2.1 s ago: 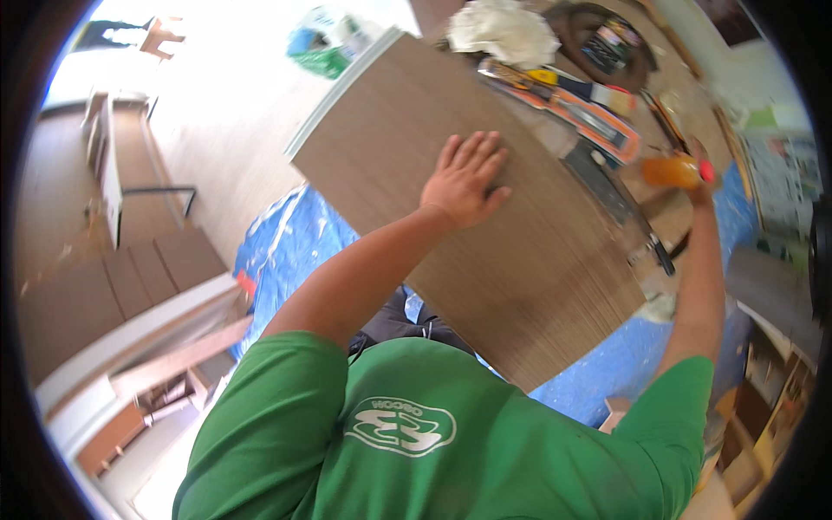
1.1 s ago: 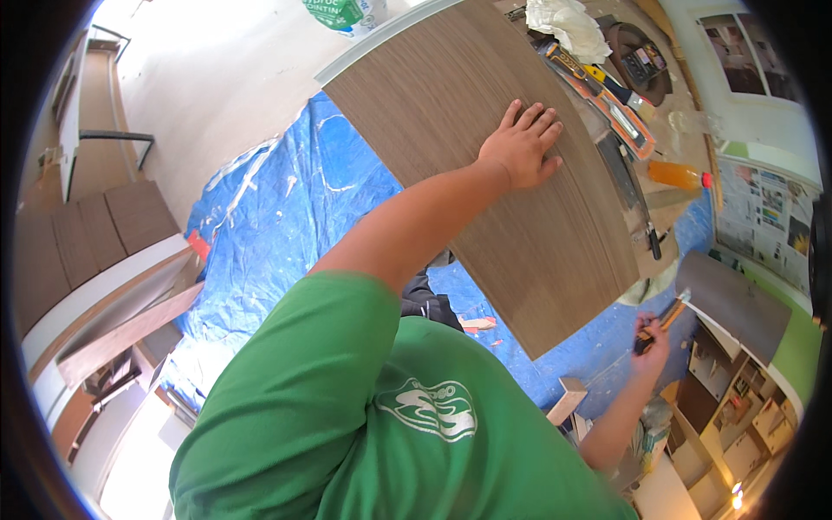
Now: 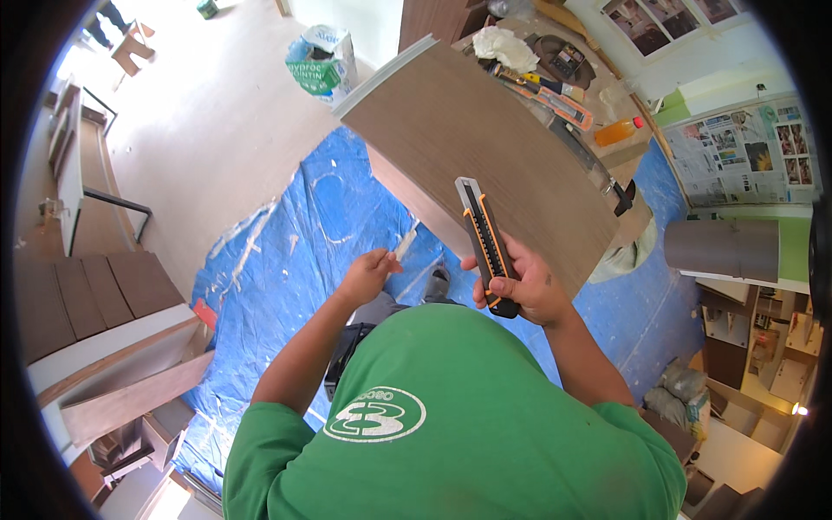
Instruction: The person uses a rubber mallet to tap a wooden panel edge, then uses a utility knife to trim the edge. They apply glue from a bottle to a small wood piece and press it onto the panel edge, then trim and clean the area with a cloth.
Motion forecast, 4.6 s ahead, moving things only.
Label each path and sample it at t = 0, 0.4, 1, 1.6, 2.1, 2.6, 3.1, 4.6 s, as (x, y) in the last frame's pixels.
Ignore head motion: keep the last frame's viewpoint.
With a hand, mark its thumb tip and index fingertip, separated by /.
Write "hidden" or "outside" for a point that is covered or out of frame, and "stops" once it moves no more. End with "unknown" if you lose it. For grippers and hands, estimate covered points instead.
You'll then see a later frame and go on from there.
black and orange utility knife: (487, 247) (550, 239) (505, 224) (442, 185) (437, 190) (435, 188) (434, 190) (451, 206)
left hand: (393, 257)/(397, 270) (461, 278)/(461, 279) (408, 192)/(411, 192) (398, 173)/(402, 165) (397, 171)/(403, 163) (398, 173)/(404, 163) (399, 173)/(403, 163) (413, 170)/(408, 171)
right hand: (493, 281)/(480, 229) (554, 258)/(534, 240) (502, 225)/(499, 210) (428, 172)/(434, 168) (413, 165)/(429, 169) (408, 162)/(425, 166) (409, 164)/(425, 167) (431, 185)/(445, 188)

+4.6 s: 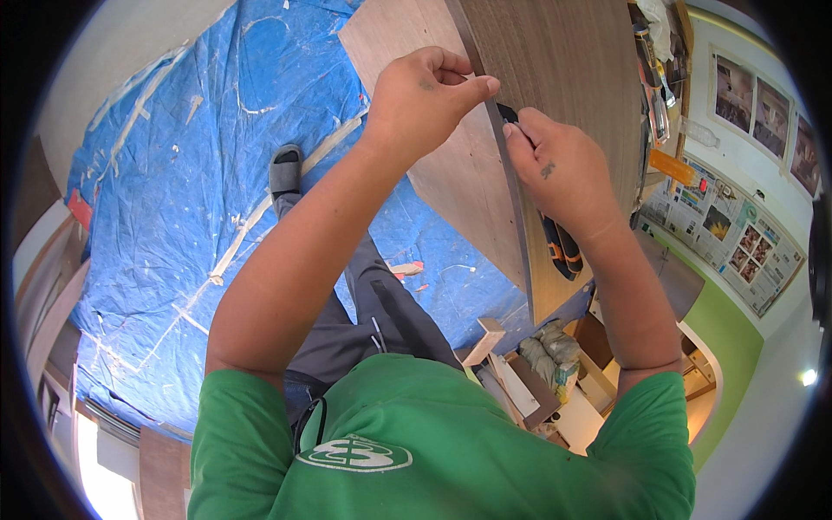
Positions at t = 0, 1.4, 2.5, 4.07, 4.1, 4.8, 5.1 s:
black and orange utility knife: (543, 198) (542, 216) (523, 160) (579, 150) (588, 163) stops
amber glue bottle with red cap: (675, 169) (675, 169) (675, 169) (675, 169) (675, 169) (661, 155) (668, 166)
left hand: (491, 84)/(460, 73) (489, 91)/(467, 86) (488, 121)/(468, 118) (445, 88)/(439, 97) (446, 86)/(439, 96) (434, 88)/(428, 97) (430, 87)/(427, 94)
right hand: (512, 132)/(526, 145) (515, 162)/(530, 171) (525, 169)/(537, 179) (600, 145)/(613, 132) (609, 147)/(622, 136) (674, 148)/(668, 158) (682, 164)/(675, 166)

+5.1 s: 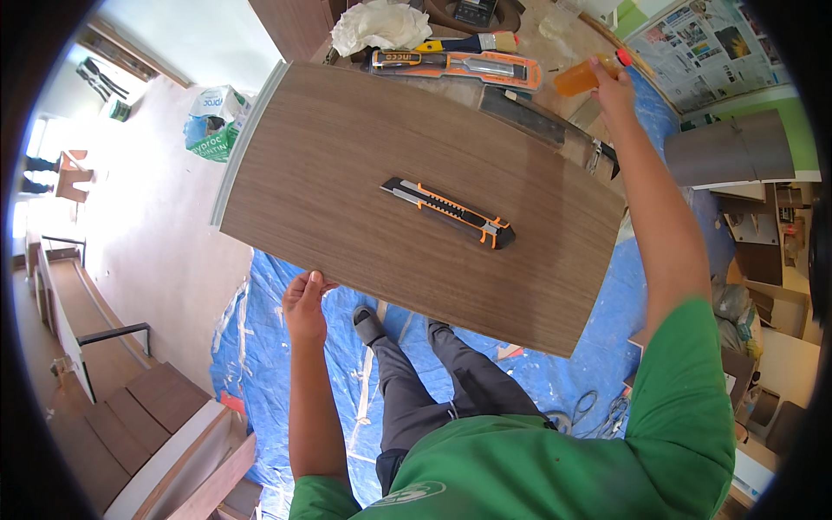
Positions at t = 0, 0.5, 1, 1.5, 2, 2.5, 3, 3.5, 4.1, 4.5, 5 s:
amber glue bottle with red cap: (588, 75) (634, 199) (620, 294) (577, 313) (588, 328) (579, 351) (578, 354) (567, 352) (584, 409) (562, 416) (388, 260)
left hand: (313, 272)/(324, 271) (304, 268)/(316, 267) (315, 353)/(326, 373) (360, 396)/(349, 374) outside outside outside (298, 492)/(293, 479) (461, 397)/(466, 351) (515, 405)/(519, 357) (399, 264)/(369, 235)
right hand: (590, 56)/(598, 64) (633, 200)/(635, 181) (595, 304)/(603, 263) (549, 328)/(556, 271) (555, 344)/(564, 287) (556, 351)/(558, 307) (556, 351)/(560, 309) (528, 368)/(534, 306) (533, 421)/(537, 360) (522, 427)/(525, 372) (516, 279)/(517, 287)

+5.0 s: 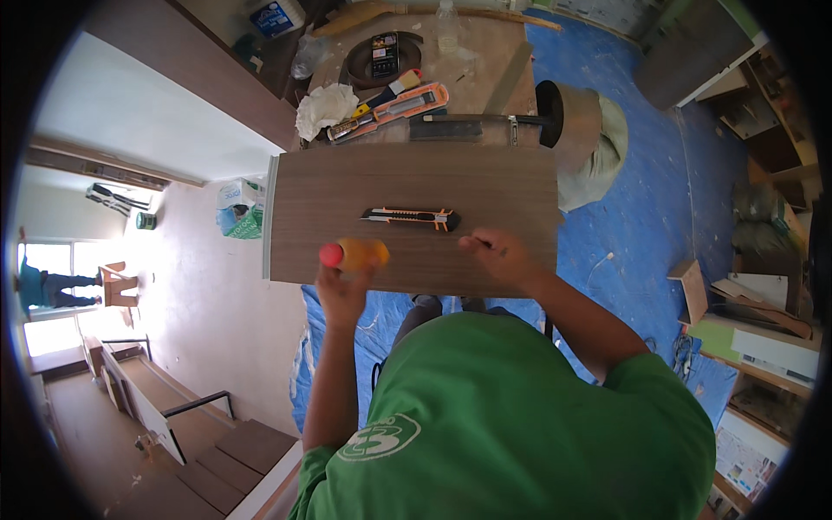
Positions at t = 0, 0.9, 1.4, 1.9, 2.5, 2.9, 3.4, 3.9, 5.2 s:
amber glue bottle with red cap: (356, 255) (323, 165) stops
small brown laminate piece: (560, 217) (560, 217) (560, 217) (560, 217) (560, 217) (560, 217) (559, 222) (567, 253) (482, 366)
left hand: (376, 260)/(356, 248) (337, 171)/(319, 159) (319, 200)/(287, 189) (527, 199)/(515, 168) (533, 193)/(516, 162) (536, 197)/(517, 164) (539, 195)/(516, 161) (539, 202)/(514, 166) (451, 320)/(449, 335)
right hand: (462, 246)/(472, 252) (520, 288)/(519, 288) (567, 328)/(567, 332) (587, 330)/(582, 332) (561, 304)/(560, 308) (554, 245)/(558, 241) (552, 234)/(551, 225) (558, 264)/(557, 263) (489, 356)/(492, 352)

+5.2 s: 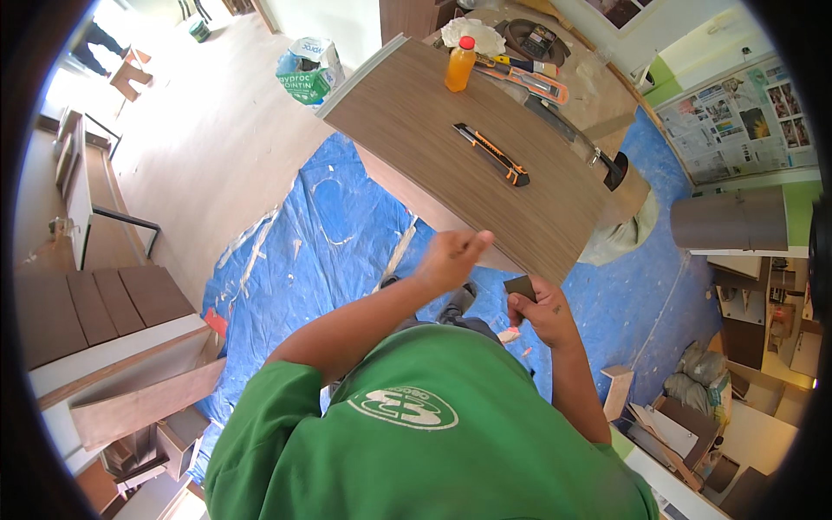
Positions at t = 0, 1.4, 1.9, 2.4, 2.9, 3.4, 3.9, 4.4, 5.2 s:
amber glue bottle with red cap: (460, 65) (480, 64) (501, 6) outside outside outside (548, 5) (527, 10) (457, 82)
small brown laminate piece: (520, 290) (594, 159) (631, 101) (649, 101) (656, 106) (654, 108) (642, 105) (638, 101) (620, 113)
left hand: (493, 246)/(474, 262) (488, 85)/(476, 57) (471, 5)/outside outside outside outside outside/(585, 3) outside/(556, 6) (476, 102)/(463, 69)
right hand: (510, 295)/(509, 295) (583, 149)/(568, 156) (602, 89)/(587, 100) (619, 89)/(607, 101) (628, 92)/(618, 109) (624, 93)/(612, 105) (607, 97)/(591, 107) (600, 97)/(579, 108) (607, 128)/(597, 120)

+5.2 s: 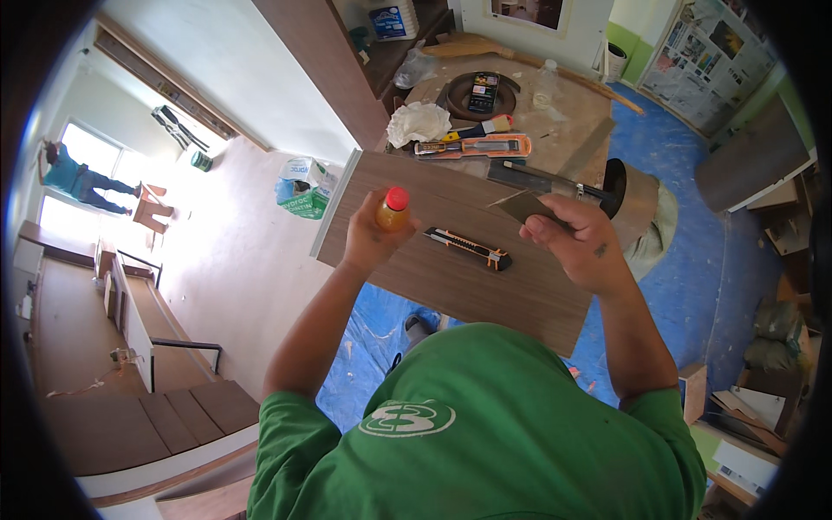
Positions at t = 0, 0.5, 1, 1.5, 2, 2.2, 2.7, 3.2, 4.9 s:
amber glue bottle with red cap: (393, 212) (433, 227) (431, 229) (435, 229) (411, 215) (399, 207) (366, 197) (358, 200) (359, 226)
small brown laminate piece: (526, 209) (510, 186) (507, 185) (508, 181) (537, 166) (577, 173) (567, 205) (512, 238) (392, 267)
left hand: (417, 224)/(395, 194) (454, 249)/(436, 206) (468, 252)/(444, 205) (470, 253)/(446, 206) (450, 233)/(429, 194) (429, 222)/(409, 194) (384, 195)/(364, 187) (386, 202)/(358, 189) (395, 287)/(403, 285)
right hand: (529, 221)/(519, 212) (535, 201)/(488, 185) (536, 193)/(486, 188) (536, 196)/(488, 184) (565, 176)/(538, 162) (577, 178)/(564, 176) (574, 202)/(564, 197) (516, 250)/(516, 233) (393, 272)/(392, 269)

